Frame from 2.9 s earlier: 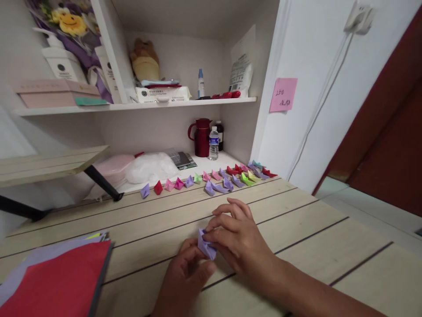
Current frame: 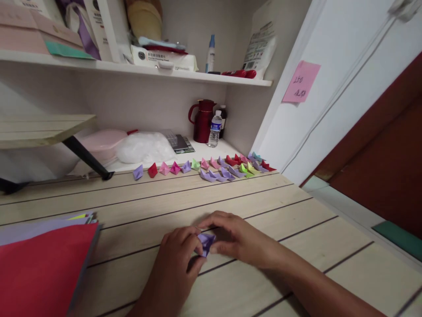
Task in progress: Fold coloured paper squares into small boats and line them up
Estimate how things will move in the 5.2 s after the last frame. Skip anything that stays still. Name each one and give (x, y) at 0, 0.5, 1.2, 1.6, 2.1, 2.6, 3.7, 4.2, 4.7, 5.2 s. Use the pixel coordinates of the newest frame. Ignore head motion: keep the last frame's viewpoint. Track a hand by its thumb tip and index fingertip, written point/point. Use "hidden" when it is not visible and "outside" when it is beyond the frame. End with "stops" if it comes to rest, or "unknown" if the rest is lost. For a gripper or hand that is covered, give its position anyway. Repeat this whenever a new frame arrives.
lavender paper boat: (206, 242) (205, 245) (202, 246) (201, 250) (199, 243) (198, 243) (201, 243) (200, 245) (199, 243) (198, 239)
left hand: (196, 259)/(202, 257) (195, 261)/(204, 244) (187, 255)/(196, 236) (190, 256)/(198, 251) (187, 241)/(194, 249) (189, 250)/(192, 250) (191, 250)/(191, 256) (191, 249)/(189, 255) (188, 247)/(189, 250) (189, 243)/(191, 247)
right hand: (209, 254)/(198, 234) (212, 257)/(209, 241) (210, 250)/(210, 255) (211, 252)/(209, 254) (205, 243)/(210, 243) (205, 244)/(209, 240) (205, 252)/(197, 230) (205, 247)/(191, 232) (196, 253)/(190, 229) (197, 242)/(202, 242)

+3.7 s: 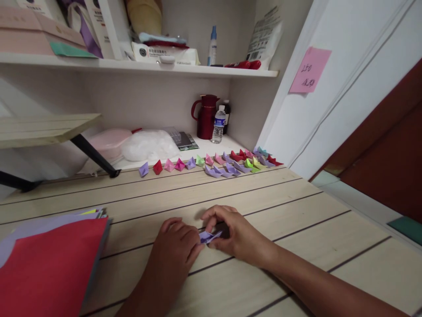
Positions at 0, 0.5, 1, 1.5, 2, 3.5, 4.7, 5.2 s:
lavender paper boat: (208, 237) (206, 238) (205, 236) (204, 233) (204, 235) outside outside hidden
left hand: (198, 244)/(198, 249) (198, 242)/(196, 248) (194, 240)/(196, 244) (195, 236)/(198, 240) (199, 237)/(197, 243) outside outside unknown
right hand: (212, 245)/(203, 224) (211, 241)/(197, 226) (203, 246)/(196, 222) (204, 236)/(209, 236) (206, 239)/(209, 240) outside unknown

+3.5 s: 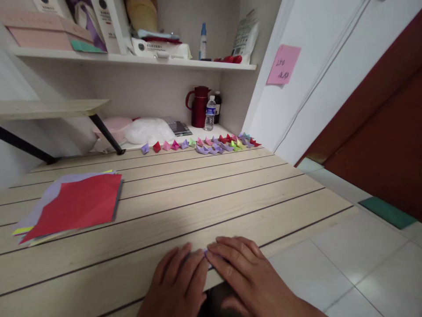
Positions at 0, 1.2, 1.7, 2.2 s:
lavender paper boat: (205, 253) (214, 266) (204, 252) (197, 258)
right hand: (218, 300)/(205, 254) (214, 288)/(213, 253) (202, 263)/(201, 245) (193, 258)/(200, 261)

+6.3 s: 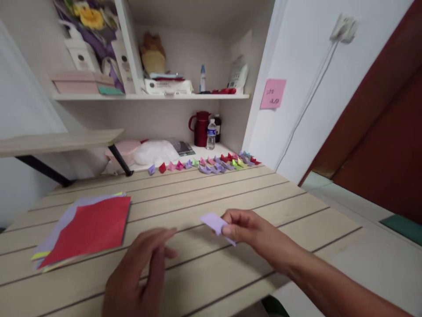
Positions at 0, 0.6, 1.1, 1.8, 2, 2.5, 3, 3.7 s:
lavender paper boat: (217, 225) (200, 190) (200, 193) (195, 190) (197, 191) (196, 192) stops
left hand: (169, 246)/(175, 232) (187, 193)/(179, 182) (198, 194)/(199, 192) (194, 192)/(195, 197) (196, 193)/(198, 193) (199, 197)/(198, 191) (191, 192)/(191, 189) (195, 192)/(195, 191)
right hand: (220, 229)/(229, 238) (202, 187)/(198, 186) (201, 190)/(195, 190) (204, 183)/(202, 189) (203, 187)/(201, 191) (205, 186)/(210, 196) (198, 194)/(197, 197) (201, 189)/(200, 188)

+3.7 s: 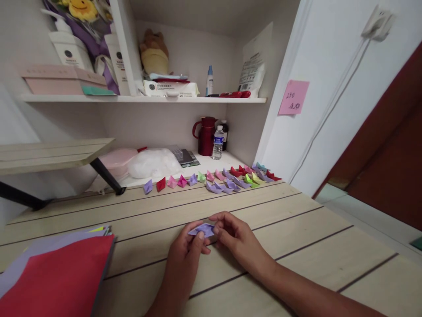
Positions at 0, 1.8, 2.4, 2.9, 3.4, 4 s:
lavender paper boat: (203, 231) (198, 229) (202, 230) (204, 233) (210, 232) (217, 241)
left hand: (204, 231)/(203, 224) (197, 233)/(198, 223) (205, 230)/(203, 222) (211, 235)/(210, 226) (210, 237)/(199, 216) (203, 252)/(217, 245)

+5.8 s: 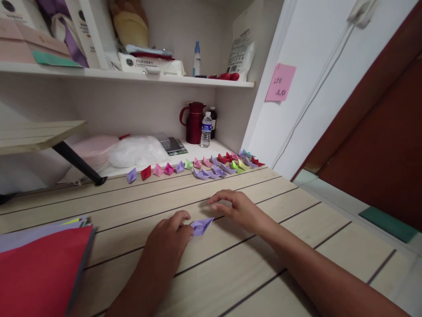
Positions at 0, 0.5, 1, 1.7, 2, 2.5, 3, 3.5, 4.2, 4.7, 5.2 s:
left hand: (184, 232)/(189, 239) (185, 233)/(190, 238) (188, 234)/(194, 234) (179, 223)/(188, 217) (181, 230)/(195, 223) (183, 224)/(188, 212) (177, 223)/(181, 211) (181, 226)/(191, 217) (182, 229)/(194, 219) (175, 222)/(182, 212) (166, 215)/(170, 211)
right hand: (211, 207)/(207, 207) (203, 226)/(200, 221) (203, 226)/(201, 232) (203, 220)/(203, 223) (203, 219)/(203, 221) (204, 211)/(203, 208) (218, 217)/(214, 208) (214, 218)/(212, 219) (216, 223)/(209, 226) (213, 226)/(208, 223) (210, 228)/(206, 220)

